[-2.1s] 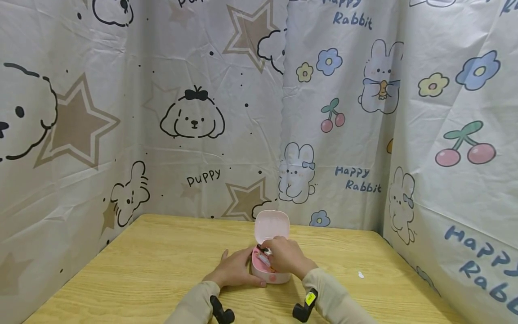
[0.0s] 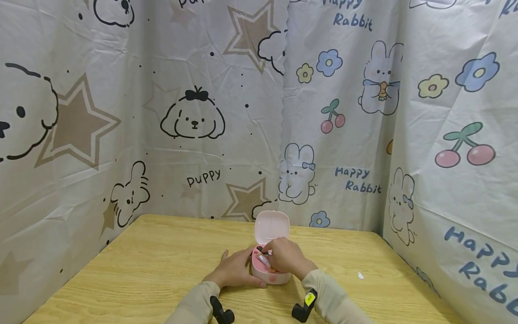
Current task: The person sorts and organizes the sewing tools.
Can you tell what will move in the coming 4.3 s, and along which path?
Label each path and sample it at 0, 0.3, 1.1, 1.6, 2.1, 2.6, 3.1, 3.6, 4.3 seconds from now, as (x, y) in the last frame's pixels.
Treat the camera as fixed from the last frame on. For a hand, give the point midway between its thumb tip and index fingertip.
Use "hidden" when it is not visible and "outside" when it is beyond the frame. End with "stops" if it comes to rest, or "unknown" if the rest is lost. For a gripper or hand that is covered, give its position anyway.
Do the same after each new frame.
right hand: (265, 253) (265, 253) (268, 251) (274, 246) (283, 246) (300, 243) (319, 243) (334, 247) (351, 260)

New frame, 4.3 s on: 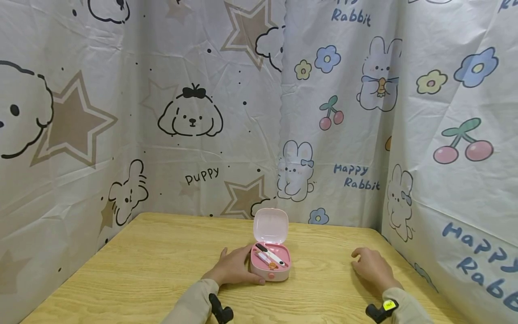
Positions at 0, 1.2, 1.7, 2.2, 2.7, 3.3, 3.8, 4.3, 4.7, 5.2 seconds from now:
right hand: (350, 257) (351, 261) (352, 260) (352, 260) (348, 257) (342, 253) (331, 250) (317, 245) (303, 244) (291, 244)

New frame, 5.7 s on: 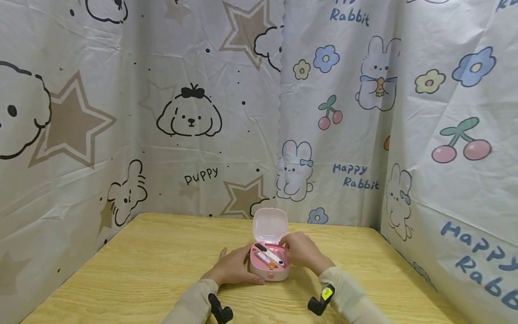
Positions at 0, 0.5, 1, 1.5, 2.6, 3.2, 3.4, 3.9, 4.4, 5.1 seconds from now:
left hand: (263, 257) (262, 257) (262, 256) (262, 256) (247, 228) (255, 211) stops
right hand: (281, 247) (275, 246) (271, 246) (269, 246) (289, 224) (287, 212) stops

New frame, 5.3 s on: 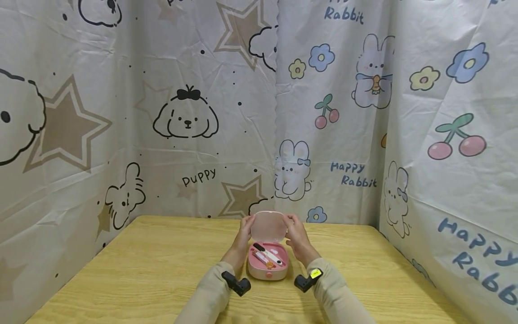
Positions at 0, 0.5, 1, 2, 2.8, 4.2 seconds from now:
left hand: (255, 215) (255, 217) (255, 218) (257, 225) (258, 235) (259, 249)
right hand: (282, 215) (282, 216) (282, 217) (281, 225) (280, 237) (277, 253)

